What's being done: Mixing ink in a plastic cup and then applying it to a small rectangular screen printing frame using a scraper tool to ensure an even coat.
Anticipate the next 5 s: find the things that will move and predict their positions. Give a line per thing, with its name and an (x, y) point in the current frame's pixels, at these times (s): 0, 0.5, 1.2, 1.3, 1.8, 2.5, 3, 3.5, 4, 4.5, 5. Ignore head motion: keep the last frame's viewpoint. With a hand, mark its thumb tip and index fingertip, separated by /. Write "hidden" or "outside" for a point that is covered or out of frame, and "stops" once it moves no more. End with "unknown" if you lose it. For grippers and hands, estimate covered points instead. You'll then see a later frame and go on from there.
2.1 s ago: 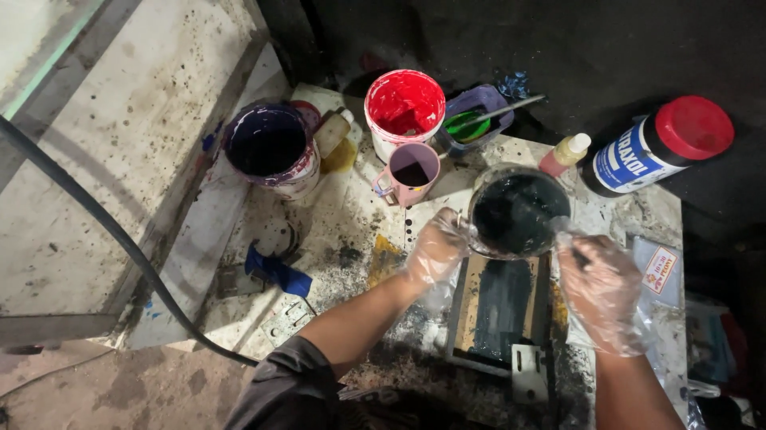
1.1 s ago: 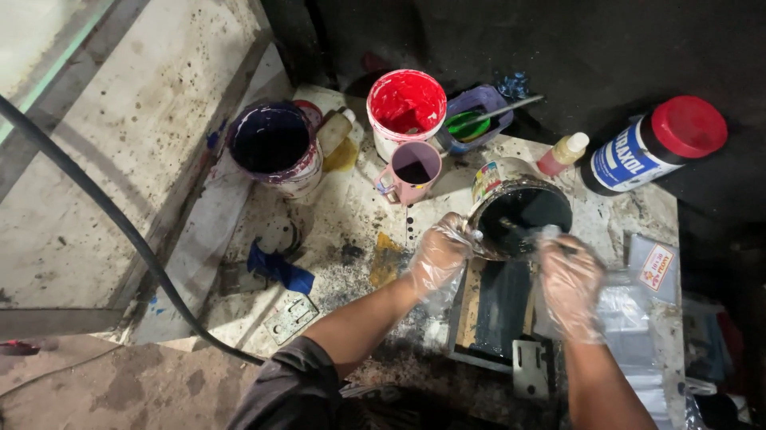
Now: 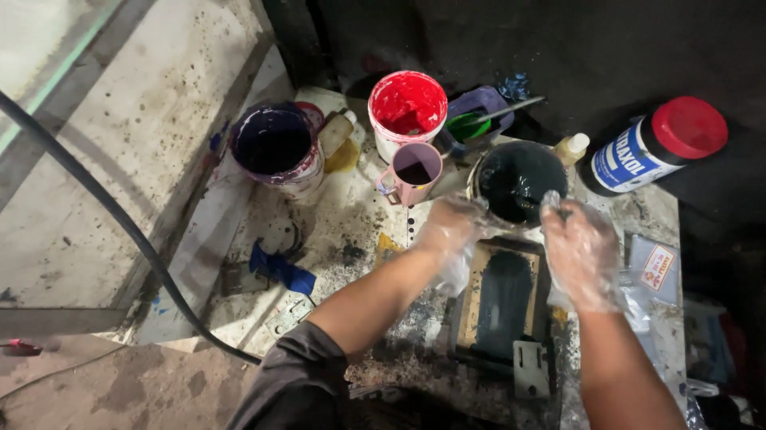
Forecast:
pink plastic cup: (414, 172) (414, 172) (423, 192) (430, 190) (461, 164) (479, 154) (482, 152) (484, 155) (485, 155) (488, 155) (482, 163)
left hand: (480, 208)/(482, 208) (375, 217)/(393, 198) (408, 223)/(408, 217) (421, 227)/(416, 224) (456, 214)/(453, 212) (483, 197)/(479, 197) (491, 194)/(484, 194) (494, 193)/(484, 193) (496, 190)/(484, 191) (504, 187)/(488, 188) (480, 194)/(461, 196)
right hand: (606, 279)/(573, 210) (543, 194)/(553, 193) (539, 209)/(548, 208) (538, 209)/(547, 209) (533, 211)/(546, 205) (530, 208)/(543, 202) stops

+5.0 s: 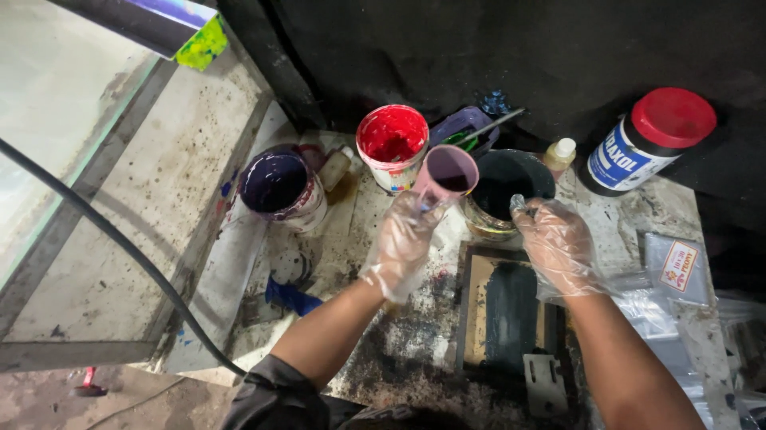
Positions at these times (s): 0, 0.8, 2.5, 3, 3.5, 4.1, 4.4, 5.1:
bucket of black ink: (509, 192) (509, 192) (509, 192) (509, 192) (509, 192) (515, 199) (510, 207) (507, 226)
pink plastic cup: (445, 177) (406, 195) (373, 200) (361, 192) stops
ink-coated stirring stick: (519, 207) (523, 207) (515, 207) (515, 207) (517, 211) (516, 233) (512, 241) (526, 236)
left hand: (446, 206)/(432, 210) (400, 221)/(391, 226) (346, 227)/(349, 220) (347, 216)/(341, 219) (449, 231)/(423, 215) (474, 206)/(456, 205) (476, 224)/(462, 218) (470, 249)/(463, 233)
right hand: (514, 219)/(527, 212) (520, 209)/(530, 210) (513, 207)/(523, 207) (512, 212)/(523, 208) (517, 214)/(526, 211) (518, 248)/(523, 247) (513, 247)/(519, 248) (531, 251)/(527, 232)

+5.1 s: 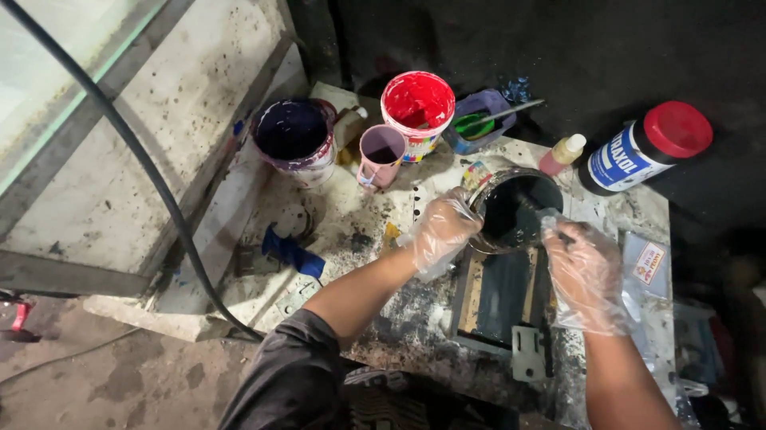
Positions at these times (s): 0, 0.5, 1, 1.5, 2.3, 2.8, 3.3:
ink-coated stirring stick: (541, 216) (516, 226) (535, 222) (540, 232) (519, 242) (523, 236) (539, 232)
left hand: (480, 225)/(473, 209) (457, 227)/(458, 199) (475, 224)/(470, 211) (462, 226)/(459, 206) (465, 228)/(464, 210) (454, 230)/(459, 208) (454, 231)/(461, 207)
right hand: (541, 232)/(544, 212) (515, 229)/(521, 229) (528, 237)/(533, 240) (542, 235)/(539, 237) (516, 243)/(518, 244) (520, 245)/(529, 236) (536, 246)/(538, 247)

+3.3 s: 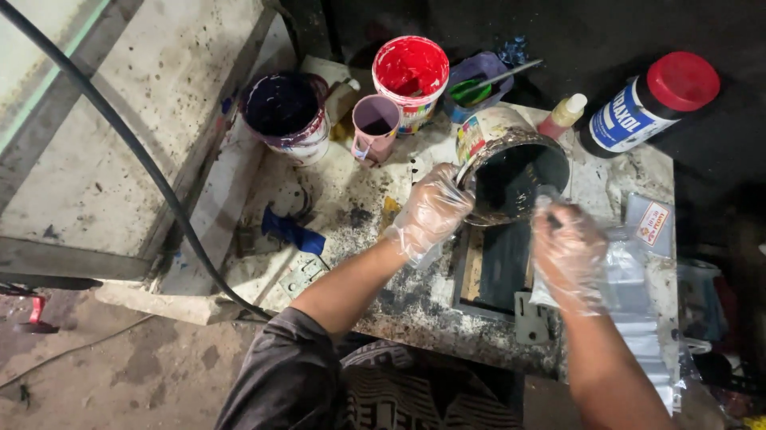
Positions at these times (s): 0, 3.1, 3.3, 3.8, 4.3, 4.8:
bucket of black ink: (511, 167) (509, 183) (511, 180) (507, 180) (515, 180) (516, 176)
ink-coated stirring stick: (539, 195) (531, 214) (543, 204) (519, 221) (513, 215) (524, 212)
left hand: (451, 198)/(457, 173) (442, 198)/(451, 185) (438, 202)/(449, 186) (439, 196)/(445, 187) (446, 197)/(453, 189) (450, 179)/(454, 199)
right hand: (536, 210)/(537, 210) (544, 223)/(554, 211) (538, 216)/(538, 220) (522, 227)/(531, 215) (512, 243)/(523, 214) (529, 226)/(531, 227)

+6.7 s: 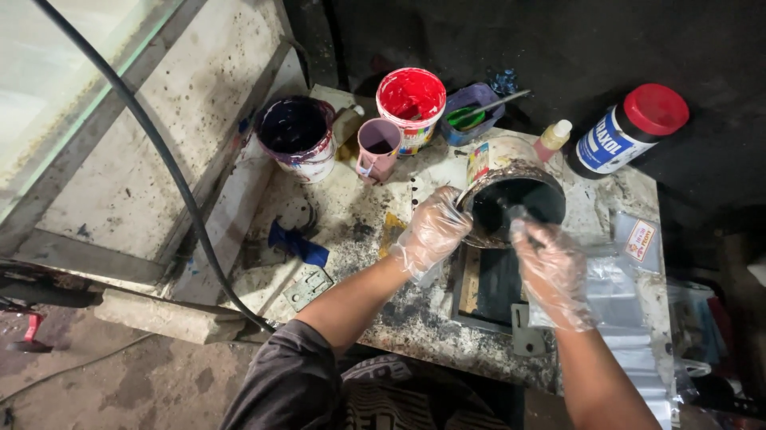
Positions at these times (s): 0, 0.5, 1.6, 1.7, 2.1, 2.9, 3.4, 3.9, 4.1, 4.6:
bucket of black ink: (512, 193) (505, 191) (514, 195) (514, 197) (508, 193) (515, 197) (514, 198) (516, 205) stops
ink-coated stirring stick: (515, 215) (512, 226) (527, 231) (540, 226) (517, 229) (531, 234) (520, 225) (549, 235) (545, 241) (551, 244)
left hand: (443, 194)/(450, 199) (442, 197)/(453, 192) (455, 194)/(452, 216) (455, 194)/(454, 216) (451, 195)/(440, 213) (454, 200)/(460, 213) (455, 203)/(467, 206) (458, 214)/(469, 206) (459, 213)/(470, 204) (457, 207)/(469, 213)
right hand: (513, 222)/(516, 224) (515, 232)/(520, 228) (530, 241)/(547, 230) (542, 237)/(554, 235) (532, 234)/(537, 238) (543, 236)/(548, 233) (533, 241)/(536, 237) (559, 248)/(565, 253) (556, 252)/(565, 251) (627, 284)/(618, 276)

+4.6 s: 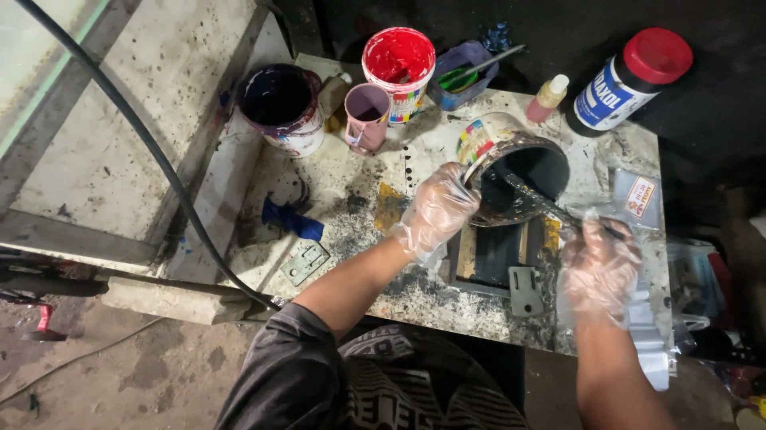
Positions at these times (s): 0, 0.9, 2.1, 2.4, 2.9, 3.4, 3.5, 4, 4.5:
bucket of black ink: (512, 171) (514, 170) (507, 158) (502, 159) (489, 158) (484, 162) (482, 163) (482, 163) (497, 168)
ink-coated stirring stick: (546, 203) (558, 210) (545, 251) (546, 251) (541, 248) (534, 250) (534, 249) (533, 247) (559, 224)
left hand: (449, 173)/(462, 177) (457, 176)/(461, 161) (442, 169)/(439, 175) (438, 169)/(443, 176) (451, 179)/(444, 170) (439, 180)/(435, 174) (443, 179)/(437, 172) (429, 178)/(431, 163) (450, 179)/(438, 168)
right hand: (624, 239)/(615, 231) (619, 243)/(613, 258) (598, 292)/(592, 272) (604, 282)/(585, 268) (552, 263)/(554, 265) (548, 268)/(551, 270) (547, 265)/(549, 267) (557, 279)/(556, 267) (643, 281)/(636, 277)

